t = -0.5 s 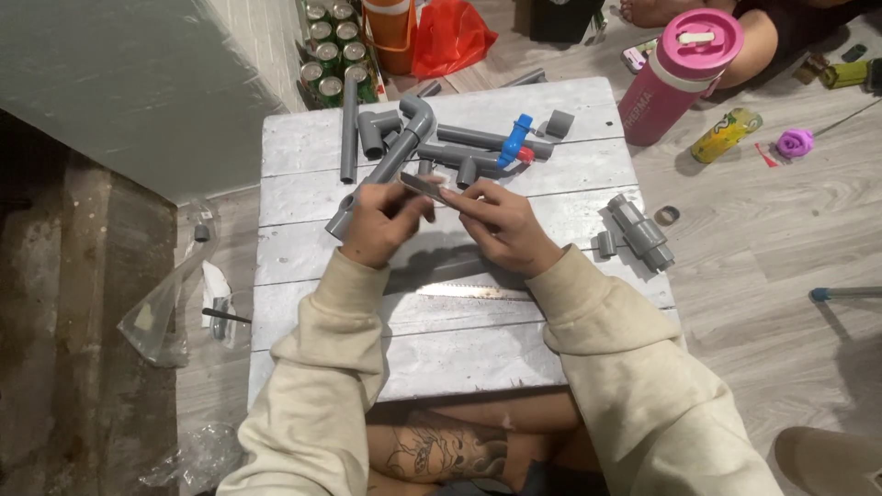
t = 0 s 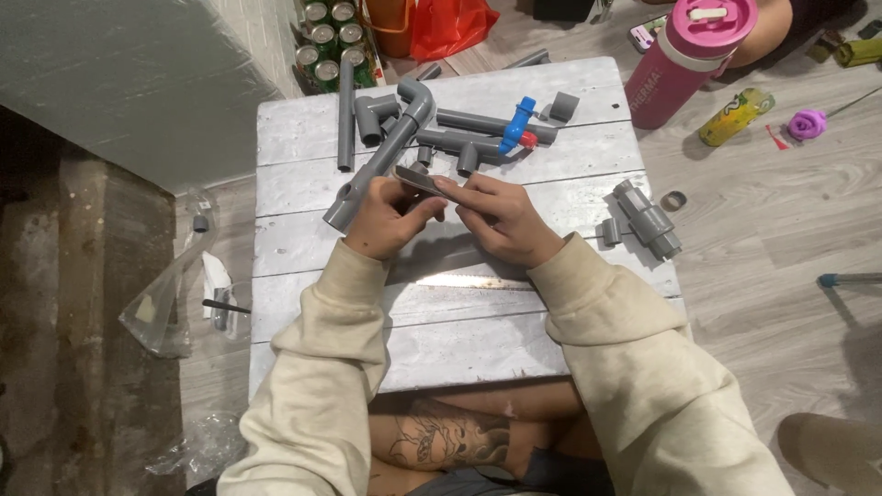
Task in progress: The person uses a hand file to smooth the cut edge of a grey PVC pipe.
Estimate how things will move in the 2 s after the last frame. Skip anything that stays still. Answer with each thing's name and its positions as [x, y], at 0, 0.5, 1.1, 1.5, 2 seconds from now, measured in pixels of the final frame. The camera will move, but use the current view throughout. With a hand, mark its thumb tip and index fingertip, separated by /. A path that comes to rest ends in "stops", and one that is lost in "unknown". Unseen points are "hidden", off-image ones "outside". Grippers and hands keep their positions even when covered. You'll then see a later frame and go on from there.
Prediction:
flat hand file: [425, 183] [424, 182] [445, 163] [456, 195] [450, 200]
short grey PVC pipe: [407, 194] [405, 193] [404, 176] [381, 171] [390, 174]
left hand: [443, 205]/[444, 199] [437, 204]/[439, 198] [415, 177]/[424, 162] [399, 164]/[406, 152] [408, 169]/[413, 155]
right hand: [465, 211]/[436, 178] [464, 210]/[437, 180] [469, 197]/[449, 160] [482, 199]/[473, 187] [477, 206]/[470, 191]

